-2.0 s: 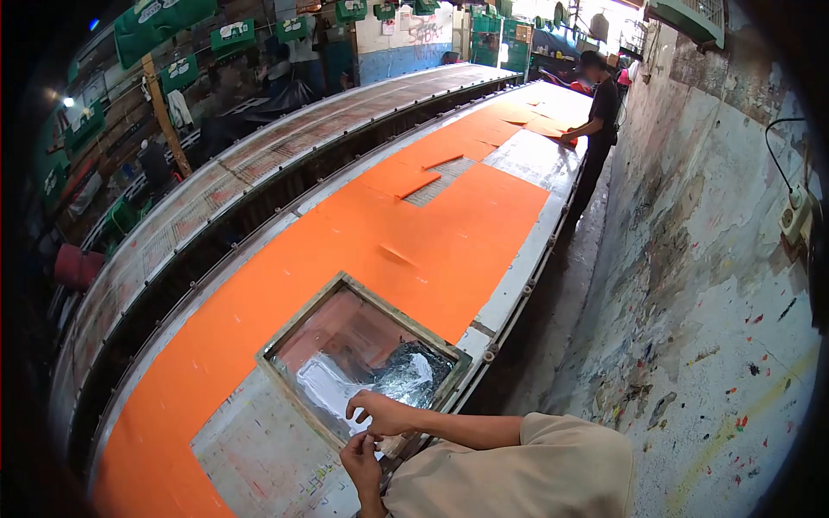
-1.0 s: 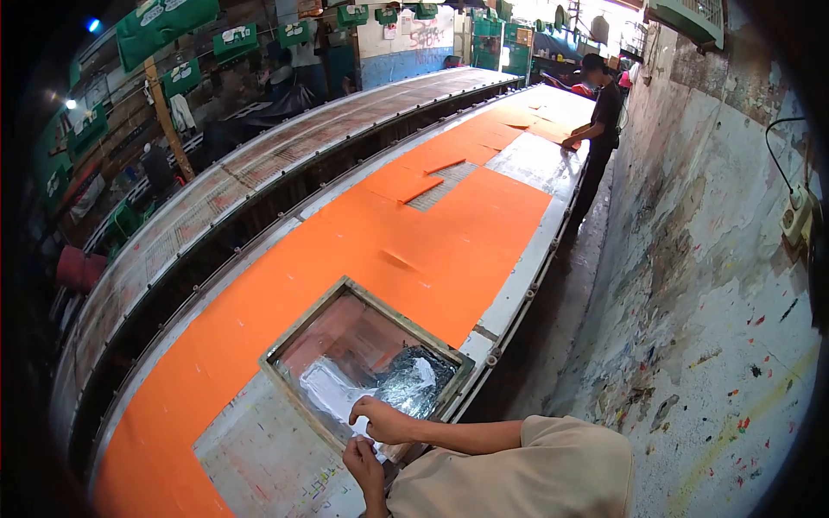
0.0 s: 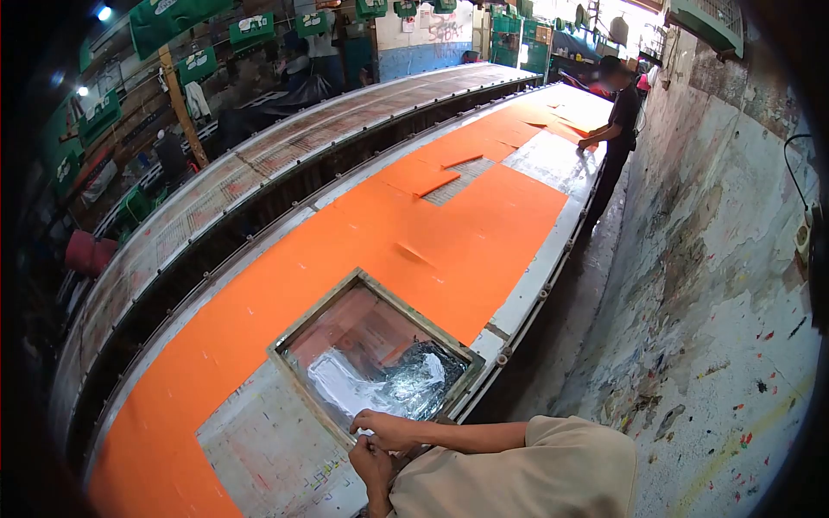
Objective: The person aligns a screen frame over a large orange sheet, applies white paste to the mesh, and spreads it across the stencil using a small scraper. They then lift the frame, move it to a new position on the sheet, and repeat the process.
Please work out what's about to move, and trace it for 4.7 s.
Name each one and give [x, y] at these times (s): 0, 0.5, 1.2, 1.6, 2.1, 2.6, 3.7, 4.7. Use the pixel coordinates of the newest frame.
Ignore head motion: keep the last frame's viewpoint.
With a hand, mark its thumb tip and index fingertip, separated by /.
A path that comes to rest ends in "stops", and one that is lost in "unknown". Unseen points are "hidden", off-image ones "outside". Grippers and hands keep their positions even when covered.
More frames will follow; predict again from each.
right hand: [373, 443]/[353, 432] [377, 430]/[359, 420] [383, 443]/[359, 431] [368, 439]/[347, 429] [370, 427]/[357, 415] [376, 430]/[360, 419] [373, 435]/[362, 421] [364, 442]/[351, 434]

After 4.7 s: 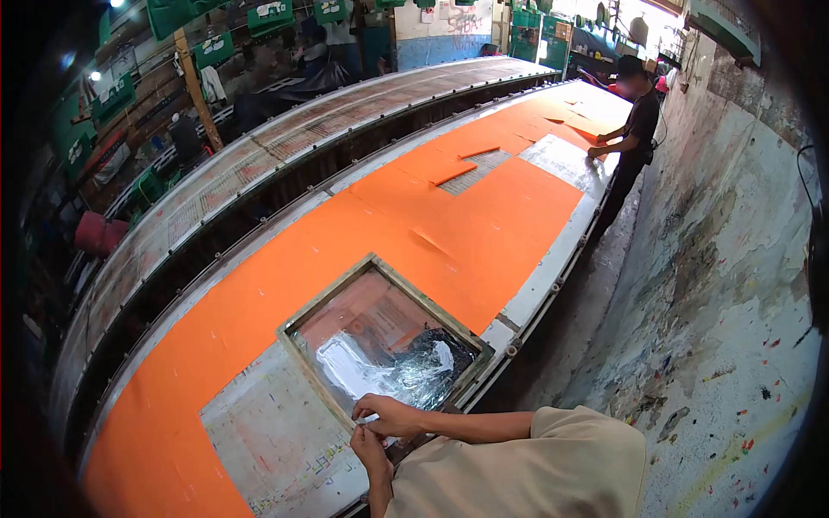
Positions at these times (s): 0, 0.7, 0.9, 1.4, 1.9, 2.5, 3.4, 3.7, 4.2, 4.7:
left hand: [368, 424]/[375, 428] [379, 421]/[382, 421] [384, 427]/[385, 424] [390, 429]/[385, 427] [378, 424]/[382, 430] [383, 426]/[386, 423] [270, 499]/[281, 499] outside [257, 505]/[266, 506] [278, 459]/[273, 455]
right hand: [370, 426]/[358, 418] [381, 422]/[369, 411] [386, 427]/[370, 415] [381, 436]/[364, 428] [378, 422]/[367, 411] [383, 421]/[370, 410] [352, 389]/[353, 395] [343, 362]/[355, 371] [338, 400]/[339, 384] [355, 404]/[354, 404]

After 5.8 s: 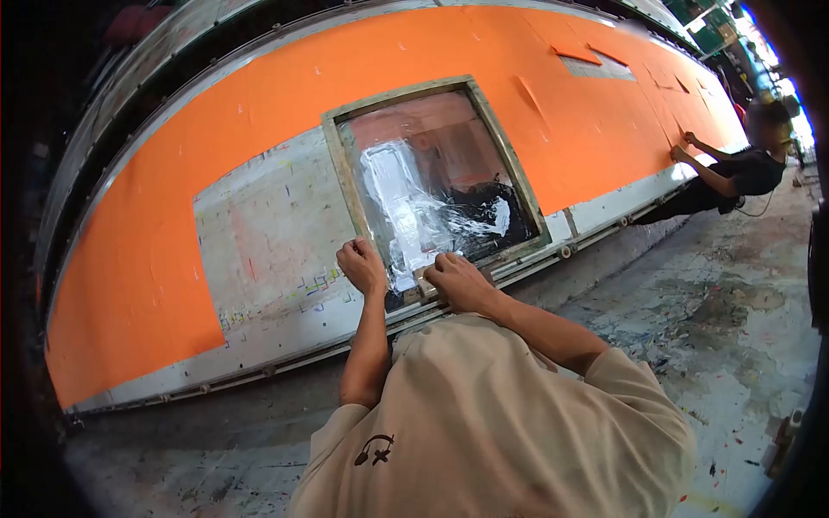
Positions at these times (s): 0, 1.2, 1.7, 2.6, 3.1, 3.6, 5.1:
wooden screen printing frame: [434, 188] [536, 132] [535, 128] [426, 178] [394, 147] [395, 149] [532, 122]
small wooden scraper: [426, 280] [610, 169] [588, 173] [523, 216] [368, 141] [377, 152] [536, 158]
left hand: [360, 237]/[358, 245] [476, 170]/[455, 170] [455, 174]/[437, 177] [372, 226]/[355, 227] [372, 226]/[352, 224] [372, 226]/[354, 224] [482, 187]/[464, 178]
right hand: [438, 297]/[432, 279] [615, 168]/[611, 167] [592, 174]/[589, 173] [530, 214]/[524, 204] [383, 147]/[370, 139] [390, 159]/[380, 154] [538, 161]/[538, 156]

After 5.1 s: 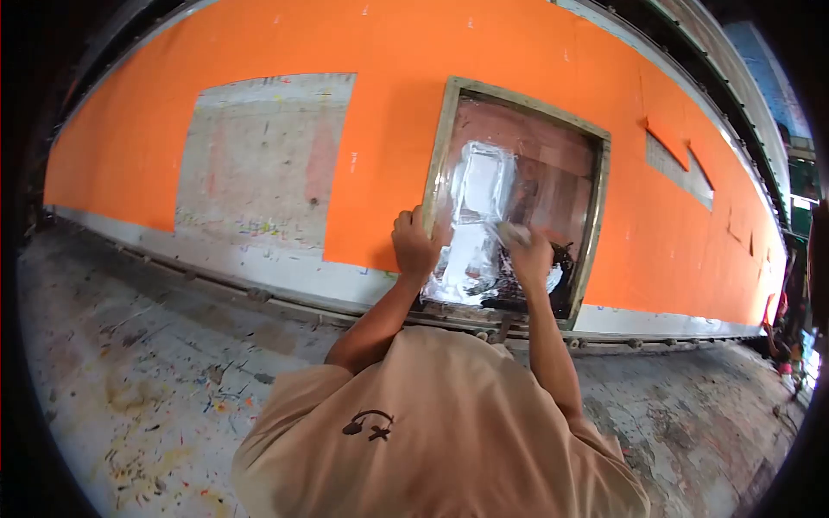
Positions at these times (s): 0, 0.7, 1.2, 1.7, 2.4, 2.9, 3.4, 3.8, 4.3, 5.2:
wooden screen printing frame: [514, 205] [506, 190] [509, 198] [512, 199] [560, 211] [607, 238] [608, 229] [610, 230] [617, 234] [663, 252]
small wooden scraper: [513, 234] [467, 182] [486, 182] [480, 218] [605, 286] [637, 298] [600, 209] [589, 251] [628, 278] [664, 302]
left hand: [437, 227]/[423, 207] [436, 221]/[421, 207] [434, 218]/[422, 208] [434, 227]/[420, 209] [486, 218]/[469, 205] [548, 249]/[537, 234] [551, 247]/[540, 234] [555, 246]/[542, 237] [562, 248]/[550, 234] [624, 268]/[618, 257]
right hand: [515, 238]/[524, 230] [484, 182]/[463, 172] [494, 187]/[486, 178] [493, 224]/[483, 214] [615, 286]/[610, 283] [647, 297]/[642, 297] [603, 211]/[601, 207] [596, 255]/[591, 243] [628, 280]/[632, 274] [667, 303]/[670, 297]

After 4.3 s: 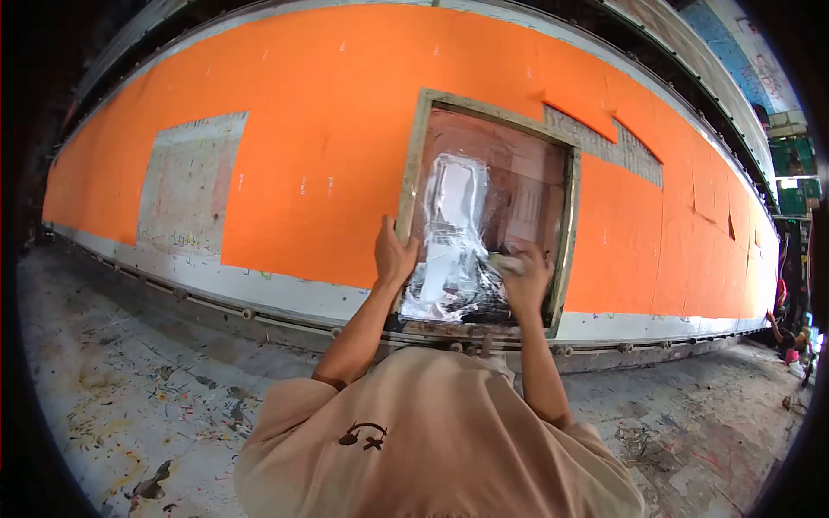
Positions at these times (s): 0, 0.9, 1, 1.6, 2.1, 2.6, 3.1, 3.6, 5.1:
wooden screen printing frame: [487, 214] [581, 234] [583, 232] [582, 232] [596, 235] [643, 255] [644, 250] [646, 248] [683, 263]
small wooden scraper: [508, 264] [604, 299] [581, 281] [561, 242] [627, 287] [666, 299] [643, 281] [632, 269] [687, 279]
left hand: [414, 237]/[396, 223] [522, 258]/[509, 245] [523, 256]/[510, 246] [523, 257]/[510, 246] [535, 255]/[524, 243] [606, 268]/[596, 258] [606, 270]/[598, 260] [606, 271]/[598, 260] [655, 281]/[650, 270]
right hand: [509, 267]/[513, 258] [608, 299]/[613, 293] [584, 288]/[584, 278] [569, 243]/[559, 238] [626, 290]/[625, 282] [673, 300]/[668, 299] [647, 284]/[645, 279] [637, 272]/[632, 265] [689, 283]/[687, 277]

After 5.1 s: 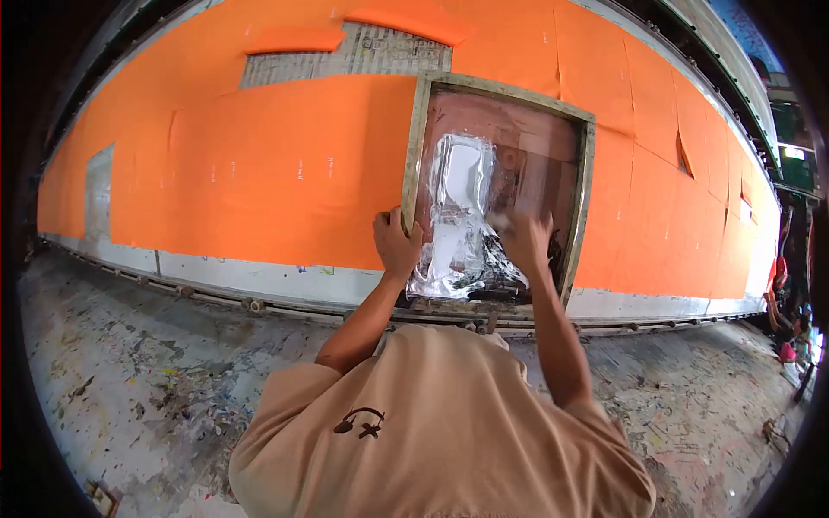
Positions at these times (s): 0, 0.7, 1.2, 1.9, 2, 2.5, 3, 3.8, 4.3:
wooden screen printing frame: [497, 194] [487, 185] [490, 192] [568, 203] [589, 212] [592, 214] [588, 206] [623, 218] [650, 237]
small wooden scraper: [503, 223] [462, 168] [465, 188] [617, 261] [634, 264] [612, 281] [565, 224] [651, 280] [670, 288]
left hand: [418, 226]/[399, 209] [417, 225]/[397, 209] [415, 227]/[398, 211] [504, 214]/[485, 196] [529, 224]/[509, 206] [529, 240]/[515, 223] [529, 237]/[515, 222] [568, 232]/[555, 217] [607, 249]/[603, 240]
right hand: [508, 230]/[503, 219] [470, 172]/[464, 166] [473, 197]/[462, 184] [629, 260]/[621, 255] [644, 264]/[636, 262] [612, 284]/[615, 275] [570, 232]/[565, 220] [659, 280]/[652, 273] [676, 288]/[672, 283]

